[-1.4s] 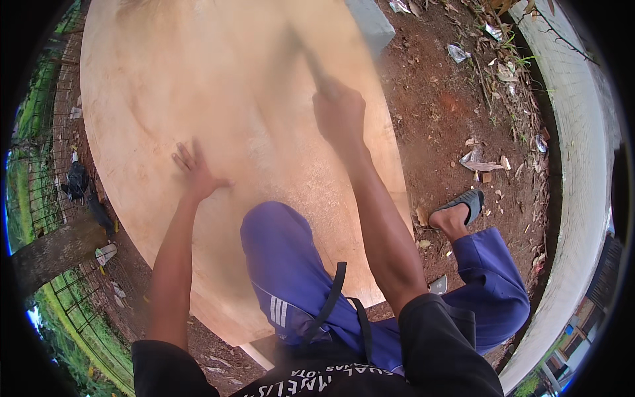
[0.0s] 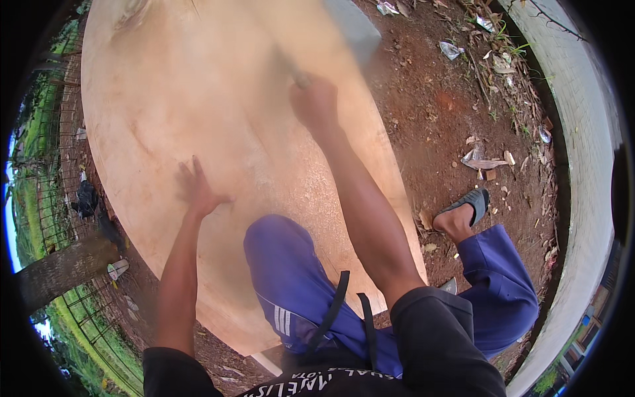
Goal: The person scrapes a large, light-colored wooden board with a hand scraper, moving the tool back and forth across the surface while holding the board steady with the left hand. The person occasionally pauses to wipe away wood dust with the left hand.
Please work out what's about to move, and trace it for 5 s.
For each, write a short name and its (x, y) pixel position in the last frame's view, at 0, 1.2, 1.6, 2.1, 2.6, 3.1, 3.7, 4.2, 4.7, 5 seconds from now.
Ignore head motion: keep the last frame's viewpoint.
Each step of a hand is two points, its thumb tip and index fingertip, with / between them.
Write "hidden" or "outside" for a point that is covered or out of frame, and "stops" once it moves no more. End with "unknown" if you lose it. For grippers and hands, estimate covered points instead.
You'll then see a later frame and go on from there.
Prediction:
hand saw with wooden handle: (296, 73) (335, 181) (305, 111) (306, 113) (307, 115) (315, 120) (350, 206) (344, 190) (346, 199) (320, 114)
right hand: (298, 95)/(300, 87) (336, 199)/(338, 172) (308, 131)/(307, 120) (309, 133)/(312, 117) (309, 134)/(310, 119) (316, 141)/(317, 122) (349, 225)/(354, 198) (344, 211)/(347, 185) (346, 219)/(349, 193) (321, 133)/(321, 122)

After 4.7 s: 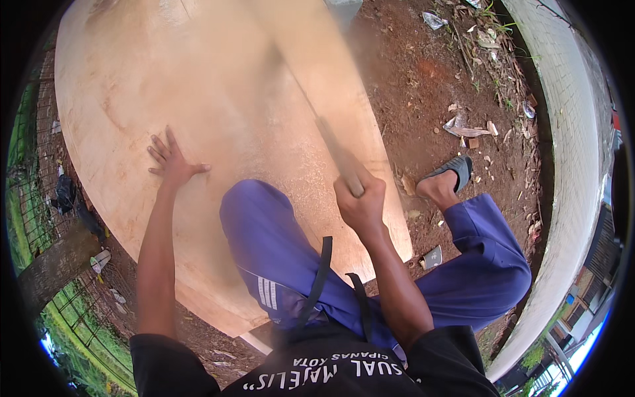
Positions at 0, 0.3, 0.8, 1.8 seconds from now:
hand saw with wooden handle: (340, 158) (315, 69) (323, 100) (334, 115)
left hand: (207, 169)/(167, 129) (214, 158)/(174, 116) unknown
right hand: (340, 180)/(343, 152) (316, 88)/(316, 78) (324, 121)/(326, 101) (335, 136)/(335, 114)

